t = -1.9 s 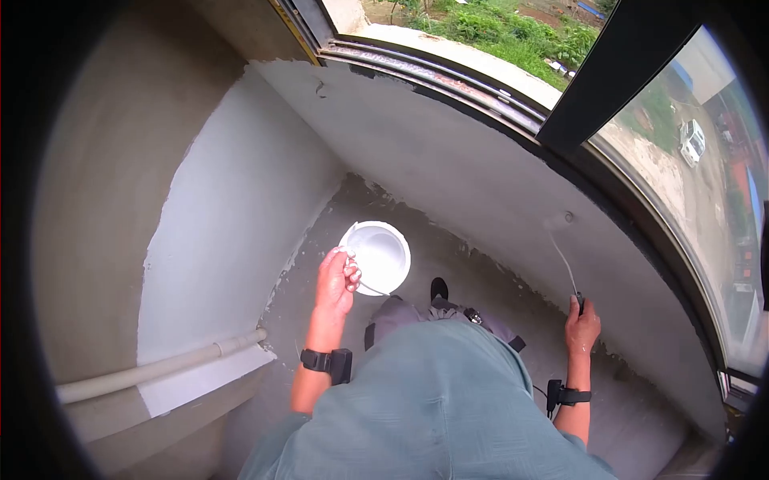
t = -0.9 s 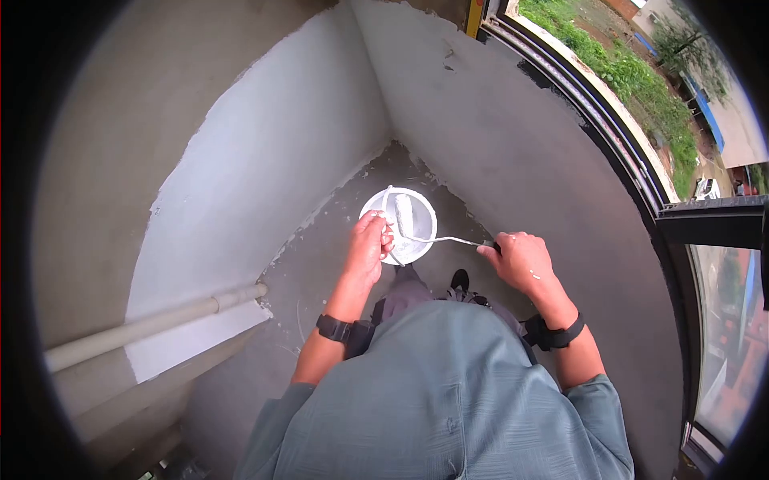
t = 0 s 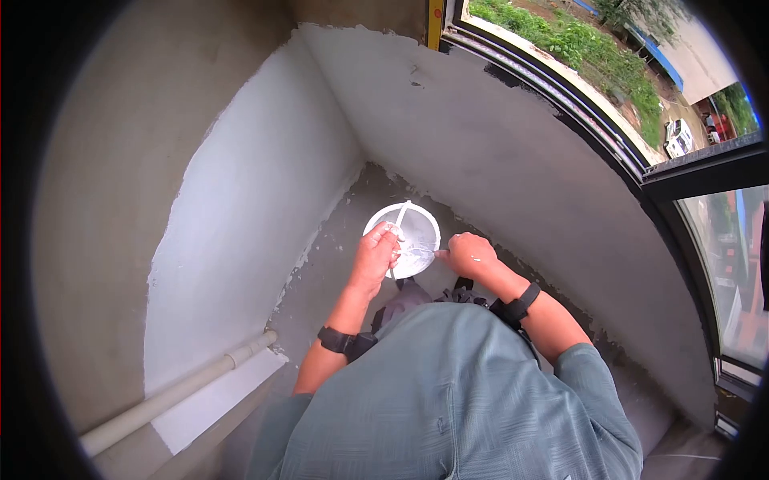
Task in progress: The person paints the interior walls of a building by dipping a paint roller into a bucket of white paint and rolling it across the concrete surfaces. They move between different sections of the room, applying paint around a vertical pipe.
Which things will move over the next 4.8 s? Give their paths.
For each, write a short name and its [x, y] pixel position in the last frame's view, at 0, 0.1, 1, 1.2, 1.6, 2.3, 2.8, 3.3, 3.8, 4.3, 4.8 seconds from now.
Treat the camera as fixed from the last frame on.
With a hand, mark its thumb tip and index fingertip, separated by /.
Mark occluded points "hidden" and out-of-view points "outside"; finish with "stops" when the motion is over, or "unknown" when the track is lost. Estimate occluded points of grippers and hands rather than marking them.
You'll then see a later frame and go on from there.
white paint bucket: [404, 239] [404, 236] [469, 192] [462, 197] [422, 229] [382, 240] [409, 234] [375, 242] [338, 248] stops
small paint roller: [427, 251] [430, 249] [536, 180] [556, 197] [551, 212] [476, 133] [581, 225] [501, 158] [409, 111] [450, 135] [439, 134]
left hand: [396, 231]/[401, 239] [394, 225]/[399, 233] [449, 170]/[453, 175] [441, 179]/[444, 184] [404, 216]/[403, 220] [357, 233]/[361, 237] [384, 227]/[384, 231] [354, 237]/[357, 242] [320, 247]/[323, 251] stops
right hand: [443, 255]/[458, 254] [450, 255]/[466, 254] [558, 211]/[571, 216] [578, 231]/[587, 238] [565, 245]/[573, 256] [496, 163]/[509, 174] [592, 261]/[598, 272] [523, 186]/[536, 197] [426, 130]/[441, 136] [461, 159]/[478, 169] [453, 157]/[470, 169]

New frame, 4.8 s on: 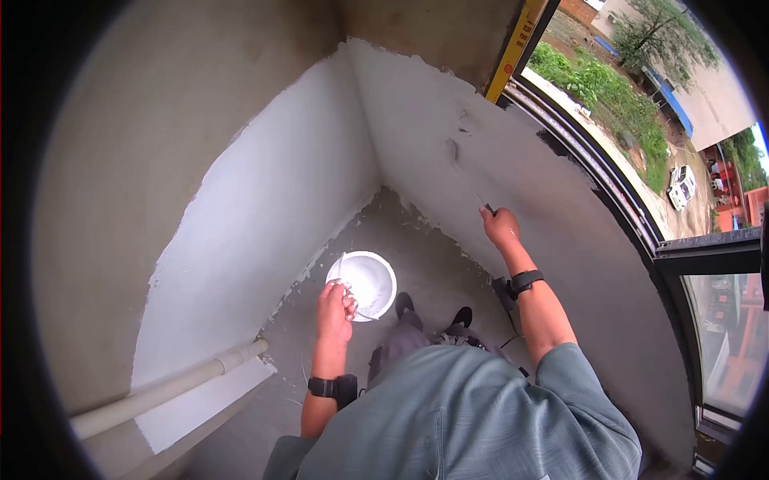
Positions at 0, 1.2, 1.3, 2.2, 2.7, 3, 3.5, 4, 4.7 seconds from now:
white paint bucket: [362, 286] [358, 292] [361, 294] [449, 290] [440, 293] [418, 300] [412, 288] [417, 287] [422, 274]
small paint roller: [470, 182] [413, 135] [430, 148] [586, 291] [540, 244] [519, 230] [552, 267] [493, 231] [520, 253]
left hand: [342, 283]/[344, 287] [329, 291]/[332, 296] [332, 292]/[334, 297] [426, 279]/[428, 286] [415, 288]/[418, 294] [397, 291]/[397, 295] [389, 284]/[392, 289] [394, 288]/[396, 294] [399, 276]/[403, 282]
right hand: [481, 208]/[494, 221] [424, 159]/[435, 172] [436, 173]/[445, 186] [592, 321]/[596, 331] [551, 271]/[558, 279] [531, 256]/[540, 264] [560, 293]/[566, 304] [501, 247]/[510, 254] [527, 273]/[536, 279]

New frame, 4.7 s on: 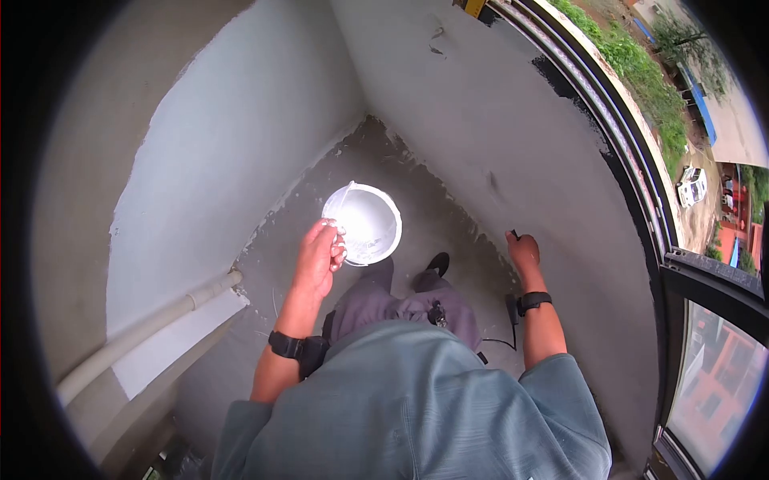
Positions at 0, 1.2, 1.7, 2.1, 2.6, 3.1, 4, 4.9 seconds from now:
white paint bucket: [363, 224] [353, 238] [363, 231] [397, 233] [384, 250] [416, 253] [406, 285] [368, 256]
small paint roller: [503, 210] [467, 172] [506, 218] [527, 251] [490, 204] [570, 281] [516, 199] [561, 251]
left hand: [335, 224]/[339, 231] [328, 236]/[331, 243] [334, 224]/[335, 230] [360, 225]/[362, 232] [351, 242]/[352, 250] [384, 238]/[384, 247] [375, 275]/[377, 282] [345, 248]/[346, 253]
right hand: [507, 235]/[517, 243] [473, 192]/[484, 201] [513, 243]/[519, 253] [529, 278]/[535, 285] [493, 226]/[499, 235] [577, 314]/[580, 323] [527, 236]/[530, 247] [562, 290]/[560, 304]

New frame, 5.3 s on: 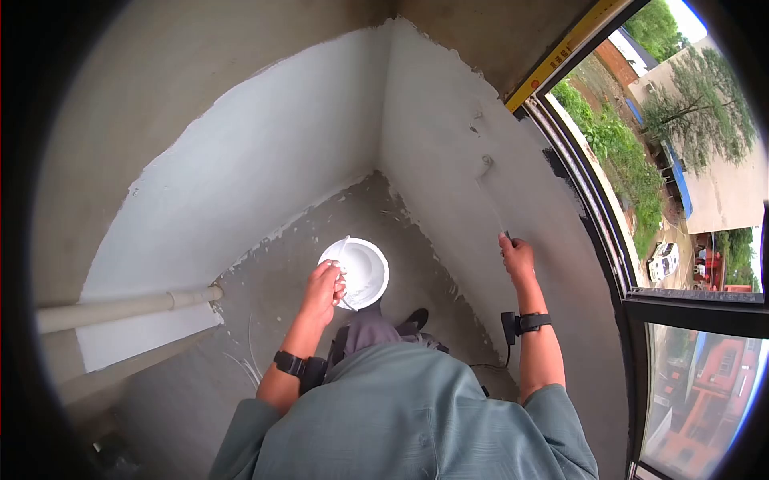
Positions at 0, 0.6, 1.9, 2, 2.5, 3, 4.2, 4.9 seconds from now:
white paint bucket: [354, 274] [331, 263] [339, 245] [339, 241] [340, 246] [334, 253] [369, 247] [335, 258]
small paint roller: [494, 203] [449, 162] [453, 193] [455, 199] [454, 198] [457, 204] [543, 292] [460, 152]
left hand: [339, 266]/[341, 273] [314, 258]/[315, 263] [327, 248]/[329, 250] [328, 246]/[330, 249] [327, 247]/[329, 250] [321, 253]/[322, 257] [352, 241]/[353, 246] [318, 256]/[317, 259]
right hand: [500, 236]/[502, 248] [453, 187]/[460, 202] [458, 215]/[464, 231] [459, 222]/[465, 237] [458, 219]/[464, 235] [462, 227]/[466, 242] [543, 325]/[539, 338] [465, 179]/[471, 196]

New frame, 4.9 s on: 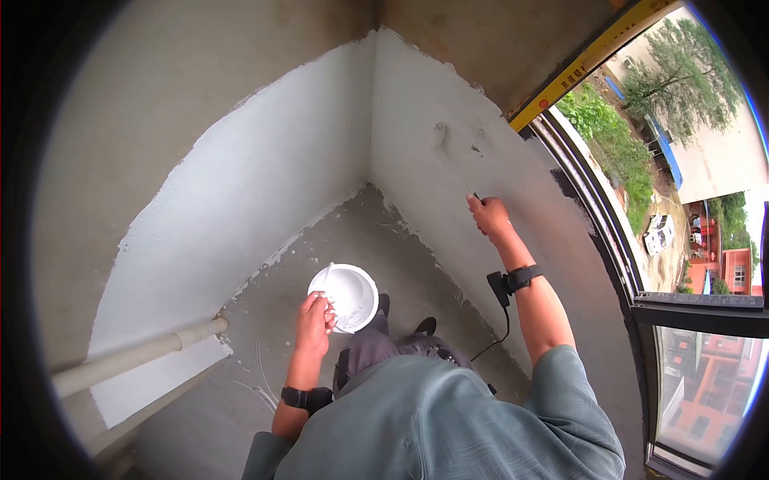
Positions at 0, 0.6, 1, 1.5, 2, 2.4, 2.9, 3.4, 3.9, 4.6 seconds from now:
white paint bucket: [344, 298] [359, 291] [409, 300] [417, 315] [419, 317] [430, 318] [431, 322] [425, 320] [458, 317] [444, 322]
small paint roller: [459, 169] [487, 201] [555, 292] [567, 331] [536, 271] [570, 335] [531, 318] [540, 289] [591, 353] [573, 319]
left hand: [326, 298]/[326, 301] [338, 286]/[339, 289] [388, 285]/[388, 291] [400, 298]/[401, 303] [398, 302]/[400, 309] [410, 305]/[410, 311] [415, 305]/[414, 312] [404, 305]/[406, 313] [439, 302]/[441, 310] [428, 304]/[428, 310]
right hand: [467, 197]/[475, 214] [497, 229]/[502, 244] [561, 327]/[559, 337] [566, 363]/[563, 373] [542, 303]/[541, 313] [569, 368]/[565, 376] [535, 351]/[537, 356] [546, 315]/[548, 322] [595, 385]/[593, 392] [580, 352]/[578, 358]

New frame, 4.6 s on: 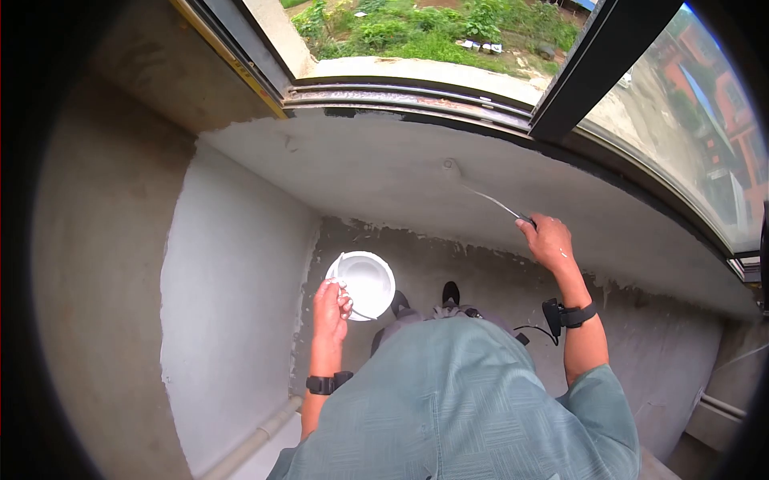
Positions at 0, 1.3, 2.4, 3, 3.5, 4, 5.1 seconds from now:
white paint bucket: [362, 286] [359, 281] [369, 331] [370, 337] [409, 344] [501, 348] [652, 378]
small paint roller: [487, 197] [465, 195] [382, 180] [505, 208] [594, 257] [601, 258] [683, 358]
left hand: [336, 282]/[340, 286] [332, 280]/[336, 286] [344, 341]/[347, 344] [347, 346]/[349, 349] [383, 342]/[384, 346] [480, 349]/[481, 353] [650, 371]/[649, 375]
right hand: [521, 222]/[533, 229] [500, 219]/[509, 224] [409, 197]/[422, 203] [529, 234]/[534, 243] [601, 288]/[602, 294] [610, 279]/[610, 282] [697, 371]/[694, 373]

